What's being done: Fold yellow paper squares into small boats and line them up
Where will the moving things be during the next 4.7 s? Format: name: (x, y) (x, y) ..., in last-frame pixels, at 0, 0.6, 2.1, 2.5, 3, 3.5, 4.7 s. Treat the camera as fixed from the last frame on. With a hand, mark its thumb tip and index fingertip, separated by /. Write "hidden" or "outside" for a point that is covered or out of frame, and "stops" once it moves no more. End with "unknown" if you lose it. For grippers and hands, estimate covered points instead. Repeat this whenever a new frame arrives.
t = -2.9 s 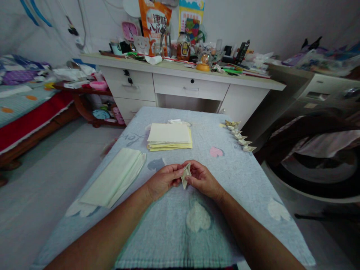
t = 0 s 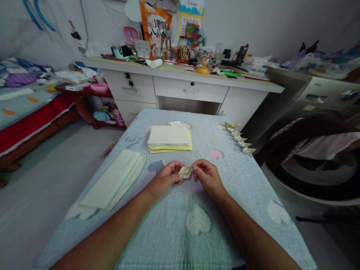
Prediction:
small yellow paper boat: (186, 173) (191, 173) (252, 160) (253, 159) stops
left hand: (184, 177)/(185, 169) (185, 175)/(186, 174) (184, 177)/(185, 176) stops
right hand: (193, 167)/(193, 169) (201, 187)/(193, 178) (261, 158)/(256, 159) (264, 157)/(262, 158) (255, 164)/(252, 160) (254, 162)/(251, 162) (215, 158)/(212, 158)

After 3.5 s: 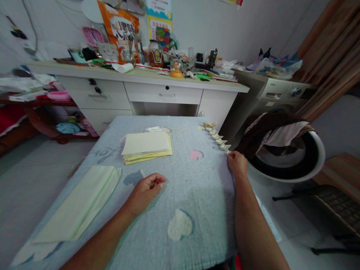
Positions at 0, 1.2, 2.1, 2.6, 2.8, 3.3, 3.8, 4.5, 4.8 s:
right hand: (231, 157)/(228, 157) (195, 159)/(192, 159) (160, 151)/(158, 142) (161, 148)/(160, 145) (153, 150)/(155, 144) (149, 149)/(150, 146) (146, 152)/(146, 153) (144, 153)/(146, 154) (145, 149)/(146, 151)

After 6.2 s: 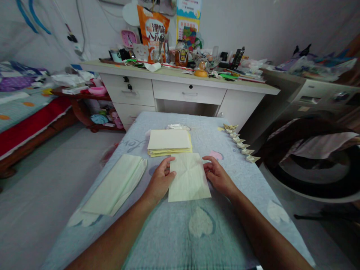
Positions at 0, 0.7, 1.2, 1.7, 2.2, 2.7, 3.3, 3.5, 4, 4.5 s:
left hand: (177, 173)/(175, 160) (177, 174)/(178, 166) (164, 183)/(180, 172) (182, 183)/(185, 185) (181, 180)/(184, 178) (179, 181)/(178, 162) (177, 183)/(183, 176) (177, 182)/(183, 176) (176, 184)/(180, 176) (189, 191)/(194, 190)
right hand: (206, 173)/(203, 160) (196, 184)/(191, 173) (199, 187)/(191, 177) (201, 180)/(197, 182) (200, 178)/(197, 170) (201, 181)/(200, 162) (200, 184)/(197, 170) stops

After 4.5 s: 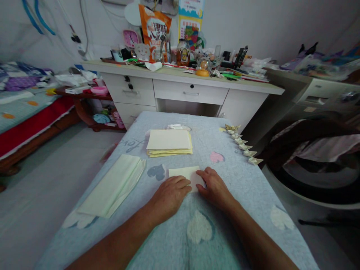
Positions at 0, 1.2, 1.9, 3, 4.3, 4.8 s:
left hand: (188, 194)/(193, 192) (175, 194)/(179, 182) (167, 198)/(181, 176) (173, 169)/(169, 163) (179, 179)/(175, 158) (175, 179)/(177, 161)
right hand: (199, 186)/(196, 174) (193, 191)/(197, 168) (195, 197)/(192, 175) (193, 186)/(193, 187) (195, 189)/(190, 184) (190, 197)/(190, 196)

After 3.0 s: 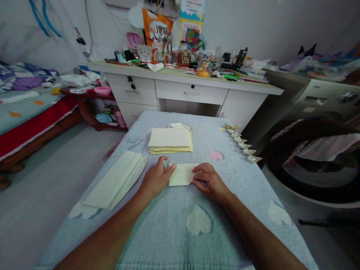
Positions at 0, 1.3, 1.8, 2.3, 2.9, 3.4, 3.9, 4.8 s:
left hand: (174, 165)/(169, 160) (179, 175)/(176, 154) (175, 175)/(178, 157) (176, 183)/(179, 183) (178, 181)/(178, 183) (176, 180)/(178, 182) (175, 179)/(178, 181) (178, 180)/(179, 181)
right hand: (193, 182)/(193, 182) (195, 184)/(190, 179) (190, 192)/(190, 191) (190, 186)/(190, 189) (190, 180)/(195, 185) stops

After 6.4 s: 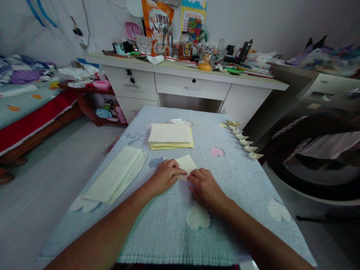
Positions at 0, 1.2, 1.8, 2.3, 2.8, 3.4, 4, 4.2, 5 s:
pale yellow paper square: (187, 166) (187, 167) (189, 169) (185, 168) (191, 163) (186, 167) (185, 182) (184, 183) (181, 186)
left hand: (180, 176)/(187, 174) (179, 176)/(187, 172) (178, 176)/(186, 170) (170, 173)/(182, 162) (177, 172)/(177, 152) (179, 164)/(178, 163) (182, 174)/(181, 169) (182, 175)/(182, 168) (182, 176)/(186, 169)
right hand: (191, 188)/(186, 182) (183, 200)/(184, 182) (206, 200)/(205, 193) (187, 175)/(192, 153) (191, 169)/(196, 152) (196, 163)/(196, 154) (192, 170)/(192, 161) (193, 171)/(191, 168) (192, 183)/(187, 181)

